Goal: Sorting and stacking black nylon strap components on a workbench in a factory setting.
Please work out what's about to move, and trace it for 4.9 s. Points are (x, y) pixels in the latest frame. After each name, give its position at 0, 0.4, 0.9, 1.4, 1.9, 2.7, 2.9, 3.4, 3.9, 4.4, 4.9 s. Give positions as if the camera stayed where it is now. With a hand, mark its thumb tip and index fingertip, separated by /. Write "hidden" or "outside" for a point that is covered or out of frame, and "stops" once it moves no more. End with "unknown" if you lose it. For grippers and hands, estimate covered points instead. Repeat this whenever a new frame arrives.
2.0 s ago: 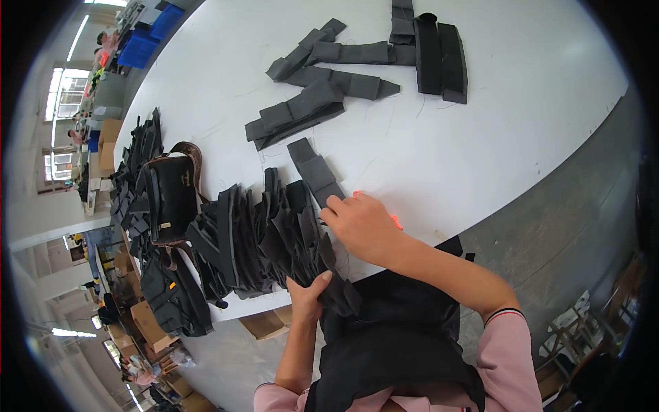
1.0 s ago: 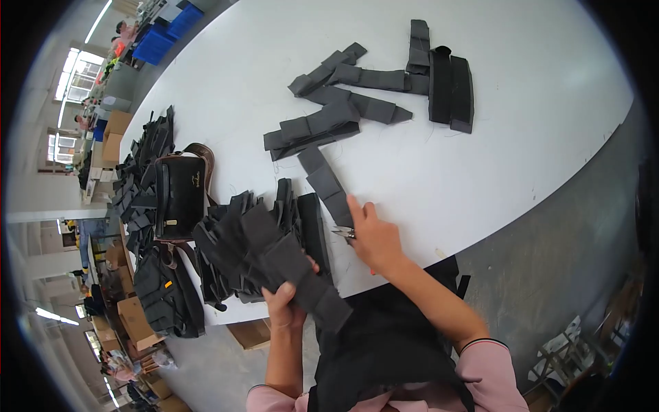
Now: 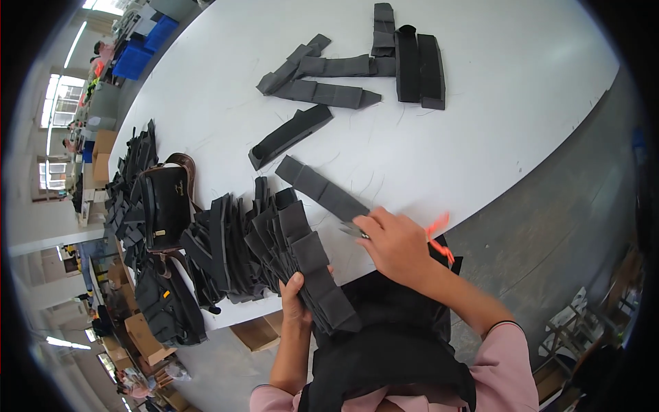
thread snips with orange cord: (356, 231) (325, 224) (349, 217) (358, 296) (336, 221) (332, 224) (320, 222) (374, 257) (386, 233) (333, 206) (331, 208)
thick bundle of black straps: (301, 260) (297, 264) (282, 259) (309, 253) (304, 265) (301, 270) (291, 266) (327, 220) (317, 247) (297, 255) (291, 257)
black nylon strap: (323, 191) (310, 190) (323, 186) hidden hidden hidden hidden hidden hidden hidden hidden
black nylon strap: (290, 136) (290, 136) (290, 136) (290, 136) (330, 174) (326, 176) (323, 175) hidden hidden hidden hidden
black nylon strap: (326, 94) (326, 94) (326, 94) (326, 94) (326, 94) (326, 94) (326, 94) (326, 94) (326, 94) (337, 172) (334, 174)
left hand: (296, 273)/(311, 257) (293, 282)/(306, 262) (279, 268)/(288, 248) (328, 267)/(324, 247) (313, 282)/(314, 256) (312, 288)/(314, 261) (303, 286)/(305, 257) (349, 232)/(317, 207) (328, 261)/(320, 240) (300, 274)/(298, 249) (296, 280)/(295, 252)
right hand: (362, 239)/(363, 221) (333, 233)/(327, 228) (365, 220)/(356, 188) (346, 309)/(339, 269) (341, 228)/(340, 220) (338, 226)/(334, 219) (326, 227)/(328, 197) (378, 261)/(377, 237) (378, 236)/(378, 218) (339, 214)/(337, 208) (343, 215)/(337, 210)

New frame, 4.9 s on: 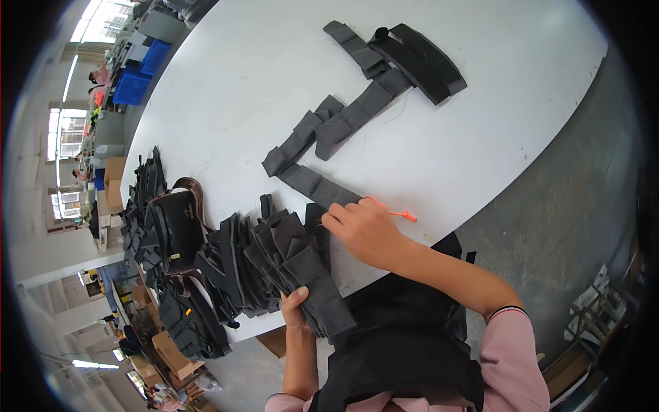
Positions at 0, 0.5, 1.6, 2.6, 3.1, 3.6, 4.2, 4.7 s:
thread snips with orange cord: (332, 220) (325, 223) (319, 249) (347, 157) outside (420, 231) (384, 194) (379, 190)
thick bundle of black straps: (299, 271) (291, 276) (264, 286) (231, 265) (225, 271) stops
black nylon strap: (323, 191) (315, 192) (292, 223) (325, 169) outside (353, 241) (344, 259) (371, 232)
black nylon strap: (302, 136) (302, 136) (302, 136) (302, 136) outside (363, 188) stops
left hand: (305, 292)/(304, 264) (295, 297)/(296, 271) (279, 312)/(272, 278) (229, 270)/(186, 257) (216, 267)/(174, 247) (367, 235)/(356, 222) (342, 244)/(355, 241) (373, 255)/(354, 223)
right hand: (344, 226)/(337, 222) (335, 231)/(329, 223) (327, 256)/(322, 247) (365, 161)/(362, 158) outside (409, 237)/(402, 234) (383, 200)/(383, 184) (370, 196)/(372, 176)

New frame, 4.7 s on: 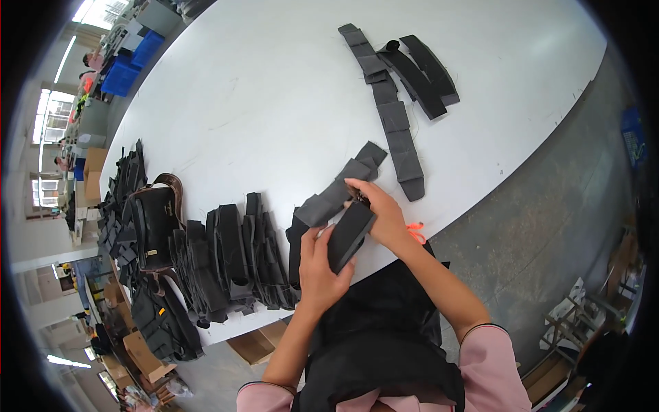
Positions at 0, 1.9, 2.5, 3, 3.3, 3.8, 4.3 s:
thread snips with orange cord: (358, 197) (374, 217) (401, 162) (374, 156) (354, 158) (336, 153) (368, 162)
black nylon strap: (349, 236) (369, 255) hidden hidden hidden hidden hidden
black nylon strap: (398, 142) (398, 142) (398, 142) (398, 142) (398, 142) (356, 133) (339, 148)
small bundle of black straps: hidden hidden (338, 154) (317, 197) (300, 178) (296, 167) (279, 194)
left hand: (350, 259)/(332, 227) (358, 277)/(358, 243) (337, 177)/(321, 141) (335, 216)/(295, 185) (306, 197)/(278, 170) (305, 187)/(273, 156) (311, 208)/(278, 172)
right hand: (348, 202)/(352, 183) (375, 221)/(383, 215) (391, 165)/(412, 147) (364, 154)/(361, 135) (355, 163)/(352, 152) (342, 165)/(344, 151) (367, 171)/(370, 158)

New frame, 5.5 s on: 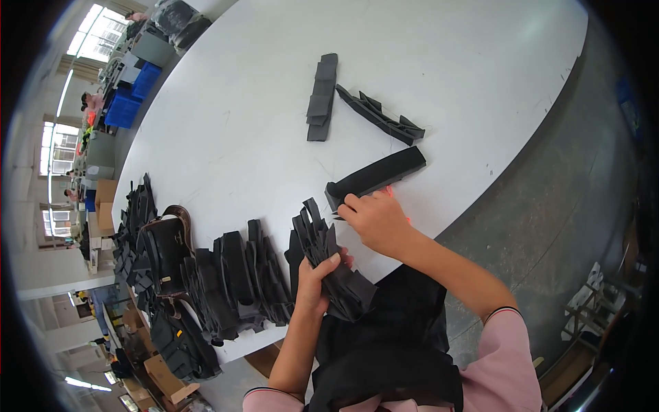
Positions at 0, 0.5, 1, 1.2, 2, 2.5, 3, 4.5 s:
thread snips with orange cord: (345, 215) (382, 198) (333, 194) (308, 210) (373, 180) (385, 170) (335, 218) (348, 226)
black nylon strap: (377, 175) (361, 179) (320, 186) (325, 195) hidden hidden hidden hidden
black nylon strap: (380, 116) (380, 116) (380, 116) (380, 116) (380, 116) (380, 116) (336, 189) (334, 200)
small bundle of black straps: (329, 263) (298, 238) (261, 236) (259, 244) (318, 172) (309, 238) (301, 234) (312, 220)
left hand: (339, 257)/(339, 248) (317, 249)/(298, 227) (271, 243)/(270, 226) (271, 255)/(271, 237) (320, 191)/(306, 163) (318, 230)/(312, 220) (314, 228)/(297, 215) (305, 202)/(320, 202)
right hand: (355, 221)/(351, 216) (377, 205)/(382, 192) (336, 202)/(334, 184) (315, 220)/(310, 205) (369, 184)/(370, 171) (380, 179)/(385, 163) (347, 226)/(347, 215) (340, 232)/(335, 209)

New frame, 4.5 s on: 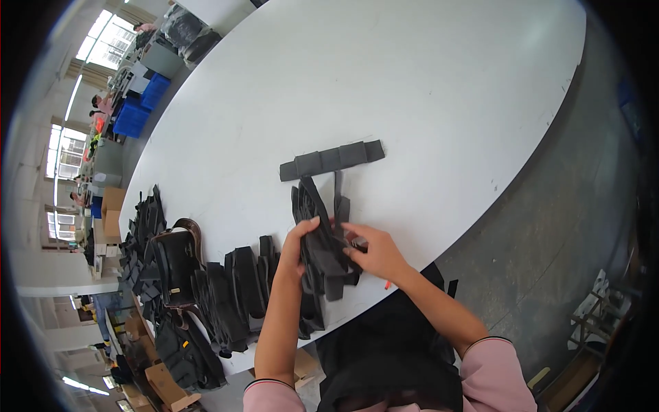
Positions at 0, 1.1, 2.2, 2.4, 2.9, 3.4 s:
thread snips with orange cord: (356, 243) (360, 280) (338, 253) (328, 251) (357, 239) (321, 267)
black nylon strap: (332, 160) (332, 160) (334, 216) (333, 218) (339, 230) (295, 233)
small bundle of black straps: (321, 237) (326, 293) (312, 298) (312, 299) (307, 258) (289, 275)
left hand: (315, 220)/(329, 219) (306, 281)/(325, 274) (296, 295)/(316, 274) (297, 297)/(317, 276) (299, 244)/(307, 238) (277, 263)/(253, 260)
right hand: (349, 249)/(344, 226) (348, 285)/(356, 277) (348, 260)/(345, 249) (337, 259)/(335, 253) (356, 242)/(358, 220) (301, 280)/(304, 255)

